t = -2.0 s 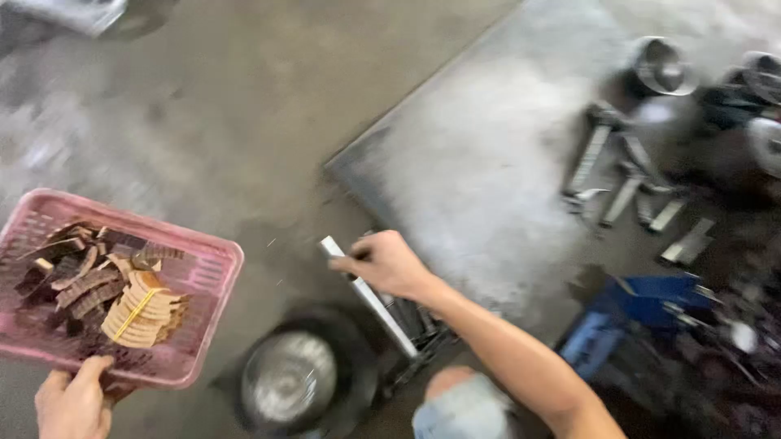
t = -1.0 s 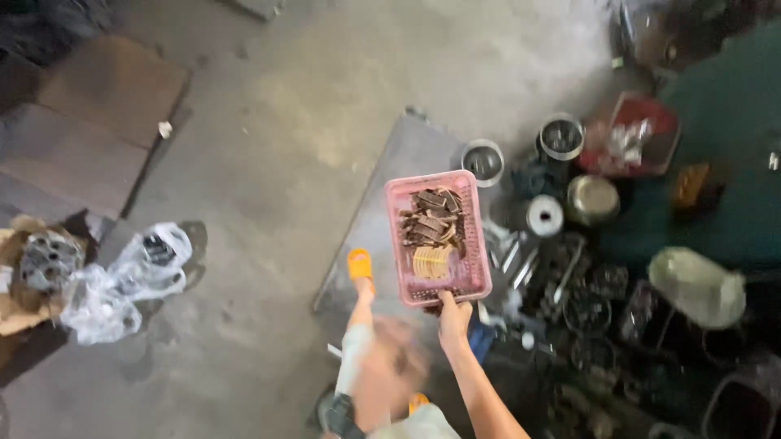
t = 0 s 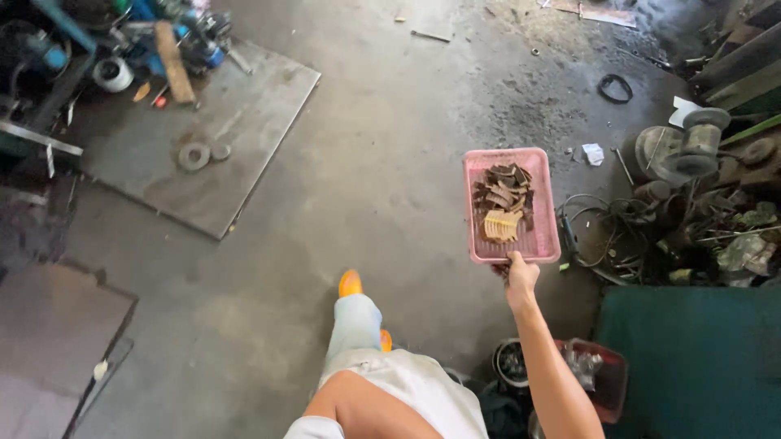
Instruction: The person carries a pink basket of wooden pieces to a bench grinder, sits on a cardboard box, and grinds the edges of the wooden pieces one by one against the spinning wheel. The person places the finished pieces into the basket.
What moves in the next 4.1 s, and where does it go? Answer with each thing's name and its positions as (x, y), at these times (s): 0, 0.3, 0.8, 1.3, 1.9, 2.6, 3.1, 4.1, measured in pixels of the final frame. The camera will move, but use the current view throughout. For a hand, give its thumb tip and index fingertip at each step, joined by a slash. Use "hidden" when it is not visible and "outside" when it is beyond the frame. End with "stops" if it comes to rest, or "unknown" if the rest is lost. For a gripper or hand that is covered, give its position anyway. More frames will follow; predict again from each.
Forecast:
pink plastic basket: (510, 205) (497, 204) (438, 266) (382, 291) (440, 339) (473, 433) (504, 424) (569, 194)
heap of curved brown wooden pieces: (503, 190) (489, 193) (433, 243) (381, 267) (449, 314) (492, 414) (523, 402) (585, 179)
banded bundle of tan wooden pieces: (502, 224) (490, 229) (429, 295) (376, 318) (423, 358) outside outside (564, 204)
right hand: (512, 251)/(508, 252) (508, 268)/(502, 270) (446, 332)/(437, 331) (426, 345)/(423, 342) (443, 412)/(446, 397) outside outside (595, 254)/(587, 248)

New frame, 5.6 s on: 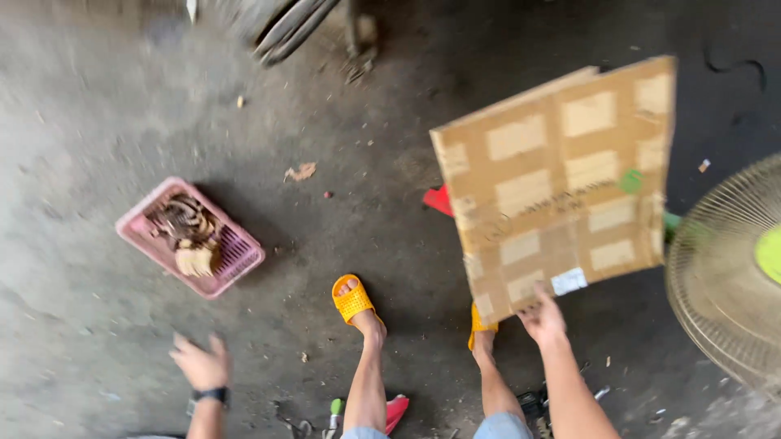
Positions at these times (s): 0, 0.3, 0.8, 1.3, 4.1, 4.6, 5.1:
taped cardboard sheet with white label: (555, 185) (531, 221) (483, 397) (437, 242) outside outside hidden
plain brown cardboard sheet: (537, 90) (475, 100) (422, 131) (349, 174) (411, 419) stops
left hand: (220, 333)/(186, 335) (379, 315)/(369, 309) (301, 411)/(248, 368) (270, 265)/(267, 256) unknown
right hand: (540, 285)/(533, 281) (486, 311)/(484, 299) (494, 334)/(493, 309) (448, 209)/(456, 187) outside/(429, 419) outside/(472, 434) outside

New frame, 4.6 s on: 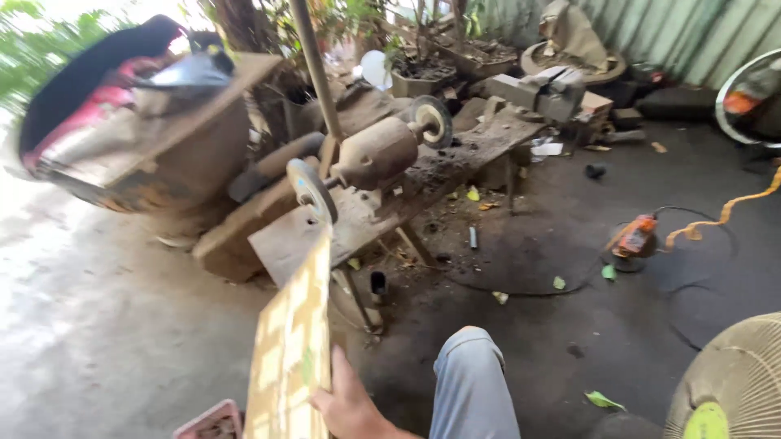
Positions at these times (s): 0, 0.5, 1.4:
taped cardboard sheet with white label: (290, 348) (331, 362) (355, 359)
right hand: (309, 394)/(308, 347) (321, 377)/(363, 305) (407, 329)/(408, 321)

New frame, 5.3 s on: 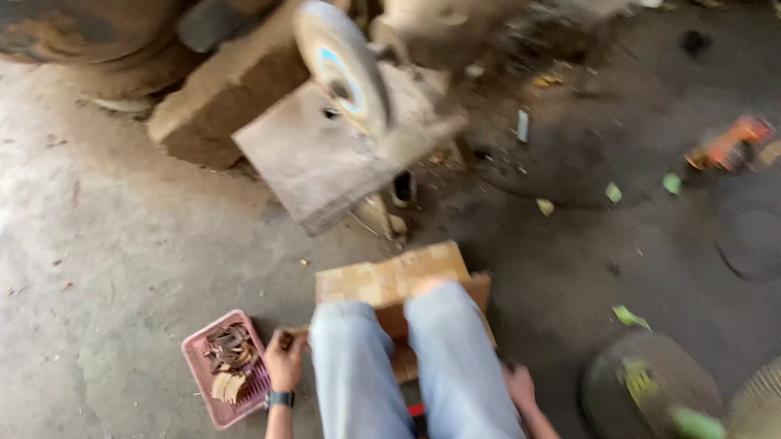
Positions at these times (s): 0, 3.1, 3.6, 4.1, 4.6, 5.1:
grinding wheel with blue label: (342, 68) (342, 68) (342, 68) (342, 68) (366, 96) (374, 114)
left hand: (303, 337)/(297, 328) (591, 315)/(598, 293) (548, 305)/(550, 278) (518, 288)/(517, 264) (417, 244)/(414, 231) (440, 264)/(434, 245)

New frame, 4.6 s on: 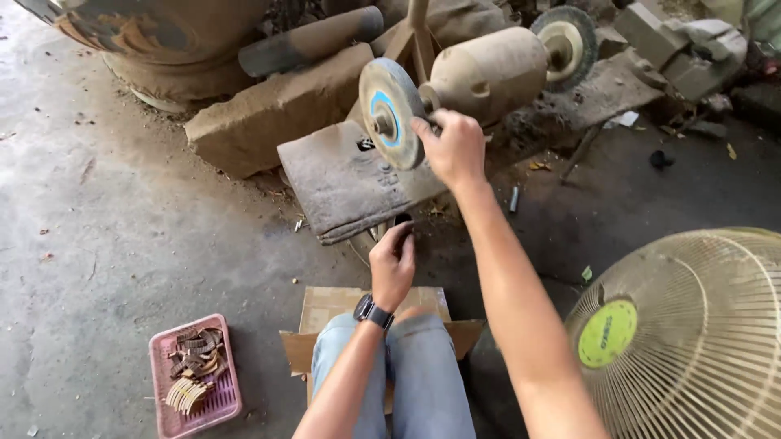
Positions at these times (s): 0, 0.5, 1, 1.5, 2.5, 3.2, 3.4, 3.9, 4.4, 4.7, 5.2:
pink plastic basket: (195, 376) (195, 376) (195, 376) (195, 376) (211, 338) (220, 267) (236, 242) (245, 236) stops
grinding wheel with blue label: (390, 113) (400, 126) stops
heap of curved brown wooden pieces: (196, 352) (196, 352) (196, 352) (196, 352) (256, 343) (244, 321) stops
curved wooden piece: hidden hidden hidden hidden (242, 305) (272, 286) (282, 288) (282, 285) (282, 282) (280, 278) (276, 277)
left hand: (411, 235)/(411, 223) (428, 254)/(426, 238) (400, 244)/(394, 229) (183, 388)/(163, 386) (245, 354)/(230, 355) (243, 300)/(228, 310) (264, 276)/(252, 286) (266, 300)/(264, 295) (319, 321)/(315, 318) (282, 319)/(281, 318) (271, 349)/(239, 370)
right hand: (413, 121)/(431, 123) (482, 152)/(487, 149) (465, 200)/(464, 193) (324, 289)/(318, 280) (238, 314)/(238, 303) (265, 294)/(266, 283) (275, 297)/(275, 288) (271, 307)/(275, 297) (270, 289)/(274, 283) (271, 286)/(273, 280) (264, 288)/(268, 280)

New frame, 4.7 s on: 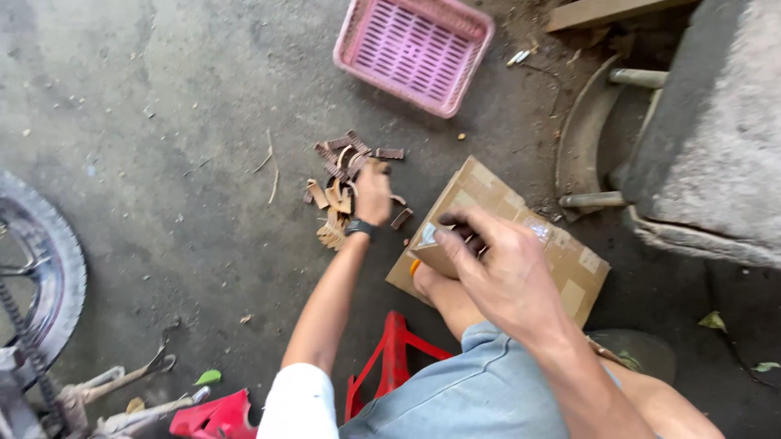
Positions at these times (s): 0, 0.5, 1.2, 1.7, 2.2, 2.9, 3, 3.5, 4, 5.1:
curved wooden piece: (461, 232) (459, 228) (453, 228) (445, 228) (456, 194) (444, 237) (444, 238) (444, 224) (449, 233) (460, 231)
curved wooden piece: hidden hidden (321, 184) (414, 233) (420, 184) (409, 225) (410, 224) (412, 211) (401, 228) (435, 231)
left hand: (379, 175)/(378, 171) (349, 194)/(307, 190) (326, 190)/(319, 181) (403, 229)/(428, 225) (377, 188)/(431, 166) (356, 198)/(339, 189) (368, 198)/(341, 189) (347, 203)/(342, 201) (365, 213)/(356, 211) (339, 199)/(327, 196)
right hand: (441, 237)/(445, 220) (432, 237)/(439, 215) (432, 235)/(439, 217) (446, 226)/(433, 221) (416, 201)/(446, 174) (411, 250)/(411, 228) (420, 242)/(418, 224) (422, 228)/(417, 213) (408, 235)/(417, 230) (403, 242)/(419, 233)

